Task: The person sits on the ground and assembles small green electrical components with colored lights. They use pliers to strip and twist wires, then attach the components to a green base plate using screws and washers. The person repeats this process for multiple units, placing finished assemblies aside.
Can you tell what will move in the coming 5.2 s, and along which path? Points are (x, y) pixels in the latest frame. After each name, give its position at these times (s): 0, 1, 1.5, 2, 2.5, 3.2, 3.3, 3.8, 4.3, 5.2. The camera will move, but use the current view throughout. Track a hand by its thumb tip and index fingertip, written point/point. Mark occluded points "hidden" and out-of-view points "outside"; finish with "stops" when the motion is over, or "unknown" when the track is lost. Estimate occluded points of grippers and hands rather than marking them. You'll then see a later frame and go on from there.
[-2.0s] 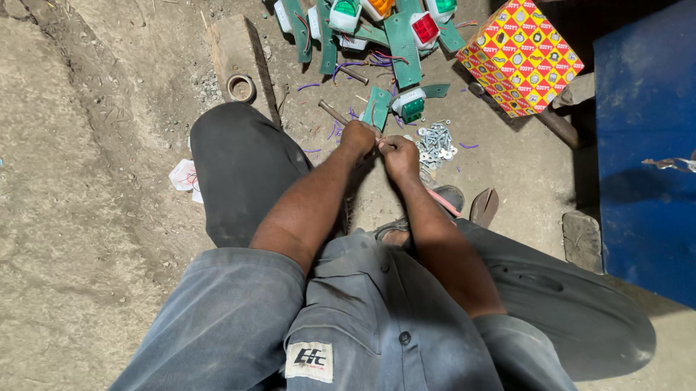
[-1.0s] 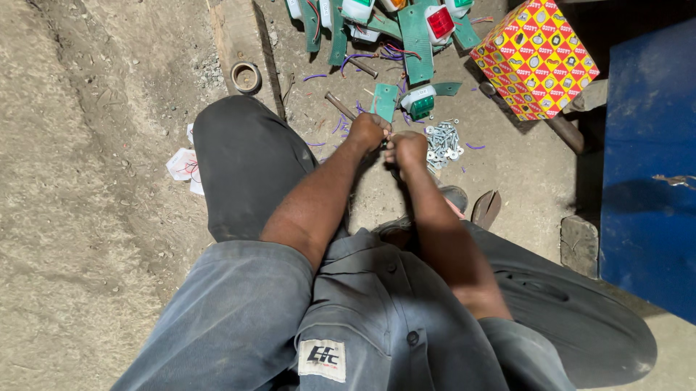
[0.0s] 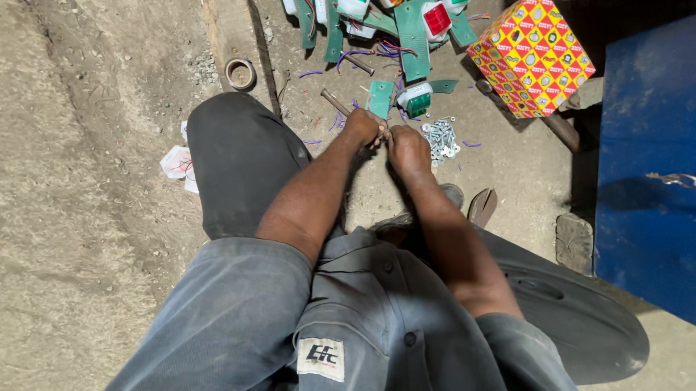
roll of tape: (240, 74) (240, 74) (240, 74) (240, 74) (215, 48) (323, 71) (342, 76) (461, 101) (385, 124) hidden
left hand: (382, 126)/(388, 132) (378, 126)/(382, 124) (385, 136)/(382, 128) (275, 6)/outside (237, 56)/(204, 26) outside outside (448, 124)/(452, 88) (385, 131)/(377, 127) (388, 128)/(377, 128)
right hand: (389, 135)/(393, 135) (380, 140)/(381, 136) (391, 127)/(387, 132) (389, 128)/(389, 133) (385, 131)/(383, 136) (384, 122)/(382, 120) (383, 121)/(381, 121) (387, 129)/(384, 125) (397, 133)/(395, 123) (393, 130)/(388, 129)

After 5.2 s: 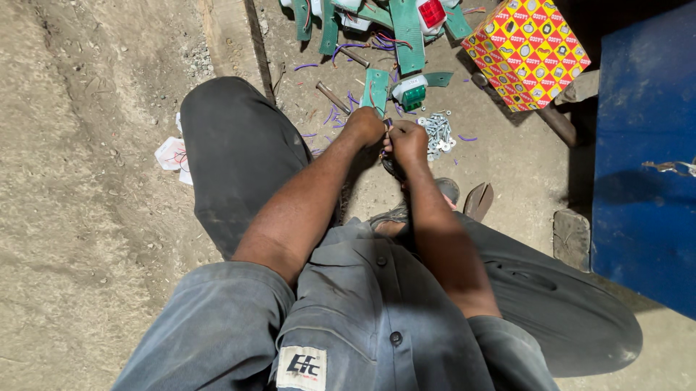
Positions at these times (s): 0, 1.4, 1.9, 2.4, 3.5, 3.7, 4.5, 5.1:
green light on green base plate: (374, 91) (376, 103) (383, 95) (379, 105) (380, 106) (373, 114) (380, 112) (367, 123)
left hand: (387, 126)/(376, 126) (389, 130)/(385, 133) (406, 118)/(404, 121) (388, 131)/(378, 126) (393, 120)/(384, 134) (393, 127)/(384, 137) (391, 124)/(387, 134) (372, 152)/(366, 147)
right hand: (390, 127)/(385, 127) (398, 132)/(401, 135) (395, 141)/(398, 141) (402, 131)/(397, 136) (392, 136)/(392, 140) (396, 136)/(394, 141) (381, 145)/(379, 147) (377, 149)/(380, 143)

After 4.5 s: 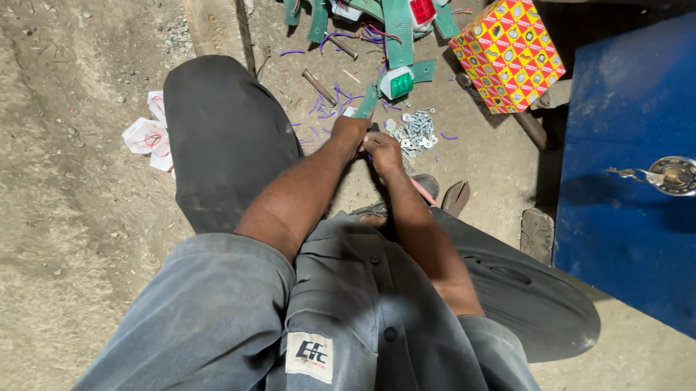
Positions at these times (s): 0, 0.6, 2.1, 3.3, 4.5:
green light on green base plate: (362, 105) (350, 116) (347, 110) (351, 113) (359, 112)
left hand: (372, 118)/(368, 128) (352, 144)/(346, 140) (323, 143)/(321, 142) (357, 135)/(341, 139) (331, 124)/(330, 116)
right hand: (362, 138)/(359, 140) (358, 142)/(361, 136) (332, 130)/(333, 134) (347, 127)/(340, 127) (405, 144)/(403, 139)

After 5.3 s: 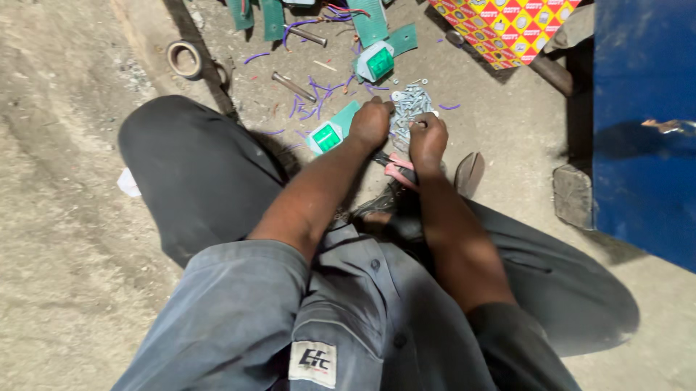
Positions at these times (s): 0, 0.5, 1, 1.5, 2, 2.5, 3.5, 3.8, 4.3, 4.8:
green light on green base plate: (332, 130) (332, 130) (332, 130) (332, 130) (332, 130) (345, 121) (329, 103) (320, 160) (323, 175) (326, 161)
small metal screw: (422, 124) (416, 122) (409, 120) (398, 110) hidden hidden hidden hidden (338, 38) (344, 48)
left hand: (386, 118)/(392, 111) (395, 122)/(401, 114) (406, 112)/(415, 105) (400, 115)/(394, 106) (389, 108)/(390, 106) (350, 109)/(351, 110) (344, 23)/(347, 13) (311, 30)/(324, 10) (323, 50)/(333, 25) (328, 43)/(333, 24)
right hand: (413, 123)/(417, 121) (422, 130)/(423, 130) (414, 122)/(411, 119) (403, 117)/(403, 116) (396, 121)/(394, 116) (364, 120)/(365, 110) (395, 47)/(378, 60) (361, 54)/(337, 59) (348, 48)/(352, 42) (349, 56)/(352, 48)

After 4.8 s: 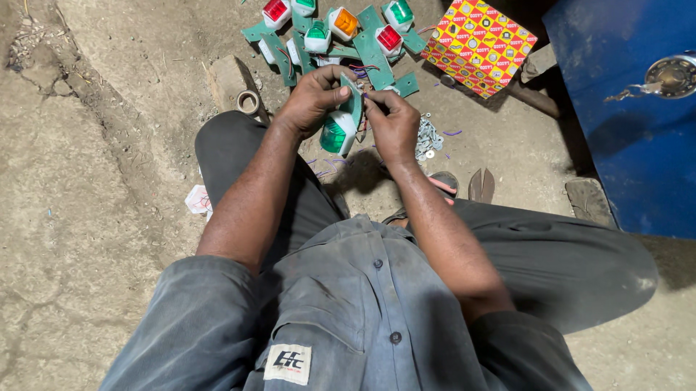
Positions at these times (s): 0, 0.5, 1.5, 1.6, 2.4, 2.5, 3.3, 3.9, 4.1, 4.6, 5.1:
green light on green base plate: (343, 121) (342, 118) (342, 108) (345, 108) (345, 104) (346, 102) (356, 112) (346, 108) (350, 108) (343, 117) (345, 123)
small metal screw: (362, 95) (364, 96) (369, 100) (372, 98) (370, 88) (371, 88) (370, 94) (370, 98) (375, 92) (374, 89) (384, 94)
left hand: (350, 89)/(353, 79) (348, 87)/(349, 81) (361, 97)/(369, 94) (361, 97)/(370, 93) (361, 90)/(362, 79) (359, 89)/(362, 79) (374, 106)/(376, 103) (357, 97)/(369, 94) (360, 88)/(374, 88) (358, 82)/(372, 80) (369, 89)/(382, 88)
right hand: (366, 100)/(368, 95) (362, 123)/(360, 117) (425, 141)/(429, 139) (411, 125)/(413, 123) (376, 91)/(377, 84) (375, 95)/(376, 87) (442, 139)/(442, 135) (428, 119)/(428, 120) (399, 96)/(399, 87) (381, 94)/(381, 81) (406, 67)/(393, 102)

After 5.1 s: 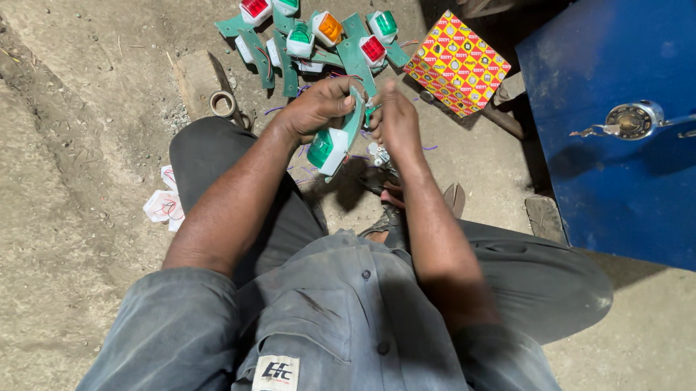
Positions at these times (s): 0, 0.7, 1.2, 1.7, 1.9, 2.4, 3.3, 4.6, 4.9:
green light on green base plate: (335, 139) (340, 140) outside hidden hidden hidden hidden hidden hidden
green light on green base plate: (371, 114) (371, 114) (371, 114) (371, 114) (371, 114) (387, 104) (396, 95) (362, 143) (367, 146)
pink-handled pliers: (388, 193) (388, 193) (388, 193) (388, 193) (388, 193) (388, 193) (388, 193) (391, 185) (397, 167)
left hand: (353, 100)/(364, 99) (361, 114)/(364, 100) (315, 55)/(315, 60) (319, 80)/(316, 80) (348, 107)/(338, 97) (365, 124)/(359, 123) (359, 125)/(359, 117) (353, 136)/(353, 141) (361, 140)/(364, 146)
right hand: (390, 80)/(374, 113) (363, 115)/(367, 105) outside (670, 239)/(682, 238) (661, 244)/(674, 243) (604, 164)/(630, 152) (384, 130)/(385, 128) (398, 215)/(408, 206) (401, 200)/(396, 196)

